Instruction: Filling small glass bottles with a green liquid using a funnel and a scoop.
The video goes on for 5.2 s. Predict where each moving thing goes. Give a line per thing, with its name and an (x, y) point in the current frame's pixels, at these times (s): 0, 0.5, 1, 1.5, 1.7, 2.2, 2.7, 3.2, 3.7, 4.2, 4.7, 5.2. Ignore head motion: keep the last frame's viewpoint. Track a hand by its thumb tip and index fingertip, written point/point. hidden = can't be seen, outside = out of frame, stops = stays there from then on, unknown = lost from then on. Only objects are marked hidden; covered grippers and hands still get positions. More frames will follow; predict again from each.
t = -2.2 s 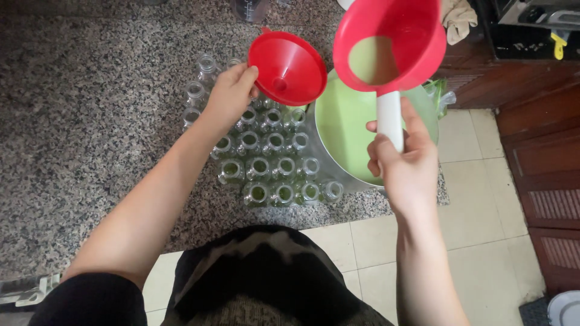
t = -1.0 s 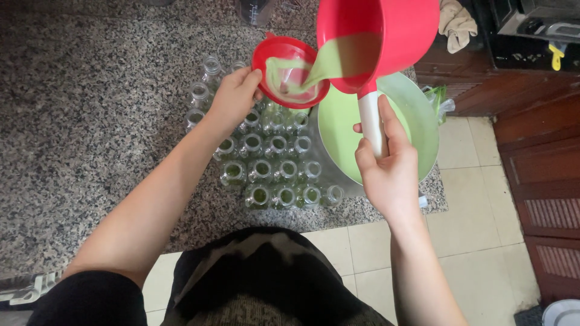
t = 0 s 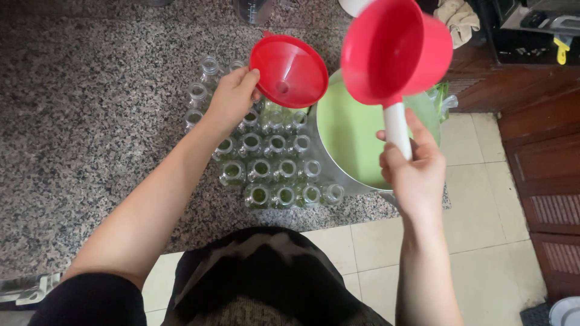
red scoop with white handle: (395, 54) (369, 121) (383, 109) (384, 67) (372, 60) (369, 59) (371, 57) (371, 56) (370, 55) stops
right hand: (391, 148)/(410, 113) (369, 168)/(373, 147) (405, 165)/(405, 145) (400, 148)/(400, 115) (386, 145)/(389, 111) (383, 144)/(387, 109) (385, 144)/(389, 108) (386, 143)/(390, 108) (383, 144)/(387, 107) stops

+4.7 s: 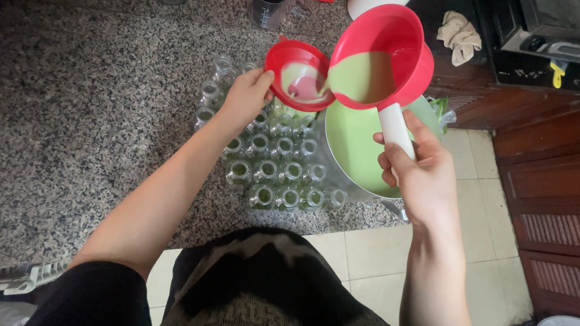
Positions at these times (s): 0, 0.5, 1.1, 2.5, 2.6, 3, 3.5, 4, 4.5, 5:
red plastic funnel: (300, 75) (299, 76) (299, 75) (301, 61) (300, 62) (313, 74) (317, 91) (319, 97) (327, 91) (333, 93)
red scoop with white handle: (381, 59) (380, 58) (381, 57) (406, 67) (407, 67) (418, 69) (422, 72) (407, 67) (399, 68) (399, 68)
left hand: (267, 75)/(278, 81) (267, 75)/(277, 82) (267, 75)/(278, 79) (261, 64)/(273, 72) (262, 66)/(273, 74) (271, 76)/(277, 92) (280, 91)/(291, 98) (285, 96)/(296, 97) (297, 84)/(306, 82) (306, 84)/(309, 99)
right hand: (390, 148)/(395, 111) (388, 148)/(394, 111) (388, 148)/(395, 109) (409, 152)/(413, 121) (410, 151)/(415, 121) (417, 151)/(422, 122) (421, 155)/(426, 126) (408, 165)/(425, 126) (412, 172)/(427, 131) (415, 171)/(433, 131)

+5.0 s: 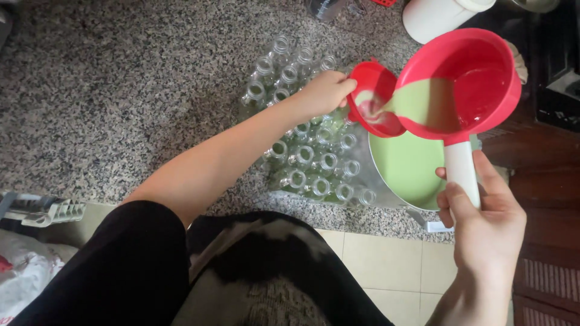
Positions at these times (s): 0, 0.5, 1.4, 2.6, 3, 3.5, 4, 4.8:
red scoop with white handle: (456, 86) (462, 83) (459, 84) (456, 77) (453, 77) (453, 72) (470, 88) (420, 145)
right hand: (452, 189)/(476, 153) (452, 189)/(479, 155) (449, 192)/(475, 156) (445, 190)/(471, 151) (442, 191)/(464, 150) (442, 191)/(463, 149) (466, 191)/(482, 154) (441, 194)/(442, 179)

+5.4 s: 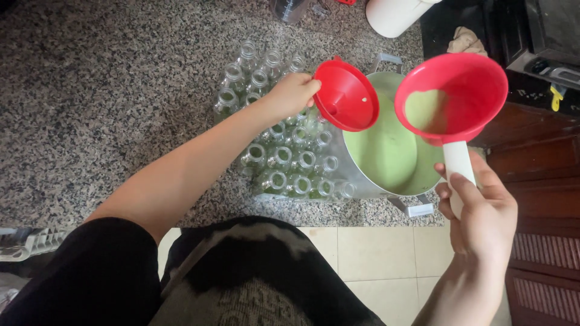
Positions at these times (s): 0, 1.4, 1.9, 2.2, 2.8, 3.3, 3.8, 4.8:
red plastic funnel: (345, 95) (346, 95) (347, 95) (347, 95) (347, 95) (346, 95) (346, 95) (346, 82)
red scoop with white handle: (450, 100) (431, 79) (429, 76) (428, 76) (426, 75) (424, 74) (424, 75) (457, 84)
right hand: (455, 178)/(459, 150) (437, 172)/(452, 138) (435, 171)/(449, 137) (434, 171)/(450, 136) (431, 170)/(448, 135) (431, 170)/(447, 137) (431, 170)/(447, 137) (451, 171)/(460, 143)

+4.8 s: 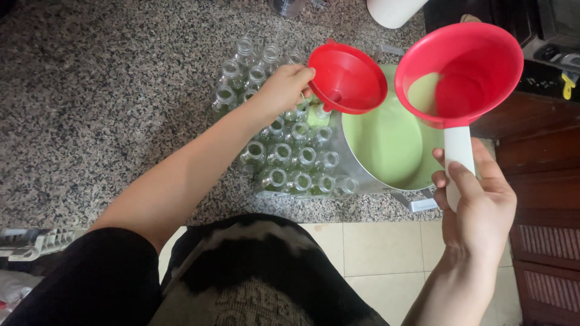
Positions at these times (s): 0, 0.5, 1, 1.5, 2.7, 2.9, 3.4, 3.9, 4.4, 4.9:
red plastic funnel: (346, 78) (345, 79) (343, 76) (322, 75) (318, 86) (318, 87) (318, 87) (318, 87) (320, 88) (324, 90)
red scoop with white handle: (459, 77) (457, 79) (456, 79) (448, 76) (400, 53) (392, 53) (421, 105) (381, 124) (416, 99) (405, 77)
left hand: (309, 73)/(317, 84) (308, 75)/(314, 87) (305, 72)/(312, 85) (285, 70)/(293, 82) (288, 77)/(292, 87) (288, 77)/(292, 86) (284, 79)/(295, 85) (286, 76)/(292, 84) (287, 81)/(296, 86) (291, 80)/(300, 85)
right hand: (454, 168)/(463, 138) (453, 167)/(460, 139) (452, 168)/(460, 139) (448, 165)/(458, 136) (397, 166)/(416, 129) (391, 165)/(409, 128) (425, 169)/(432, 146) (398, 167)/(402, 154) (439, 171)/(437, 149) (425, 166)/(433, 136)

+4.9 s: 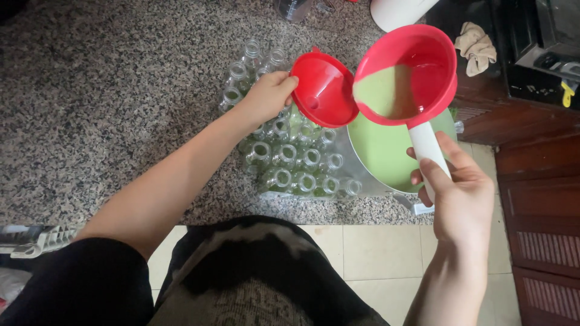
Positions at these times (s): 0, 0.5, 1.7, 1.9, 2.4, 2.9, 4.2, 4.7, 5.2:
red scoop with white handle: (406, 77) (409, 77) (411, 69) (411, 68) (411, 65) (409, 62) (403, 57) (400, 56) (396, 53)
right hand: (426, 165)/(434, 135) (425, 165)/(437, 137) (426, 163)/(440, 133) (425, 163)/(441, 132) (425, 162)/(440, 130) (423, 162)/(439, 128) (415, 162)/(431, 126) (412, 164)/(427, 127) (408, 165)/(422, 127)

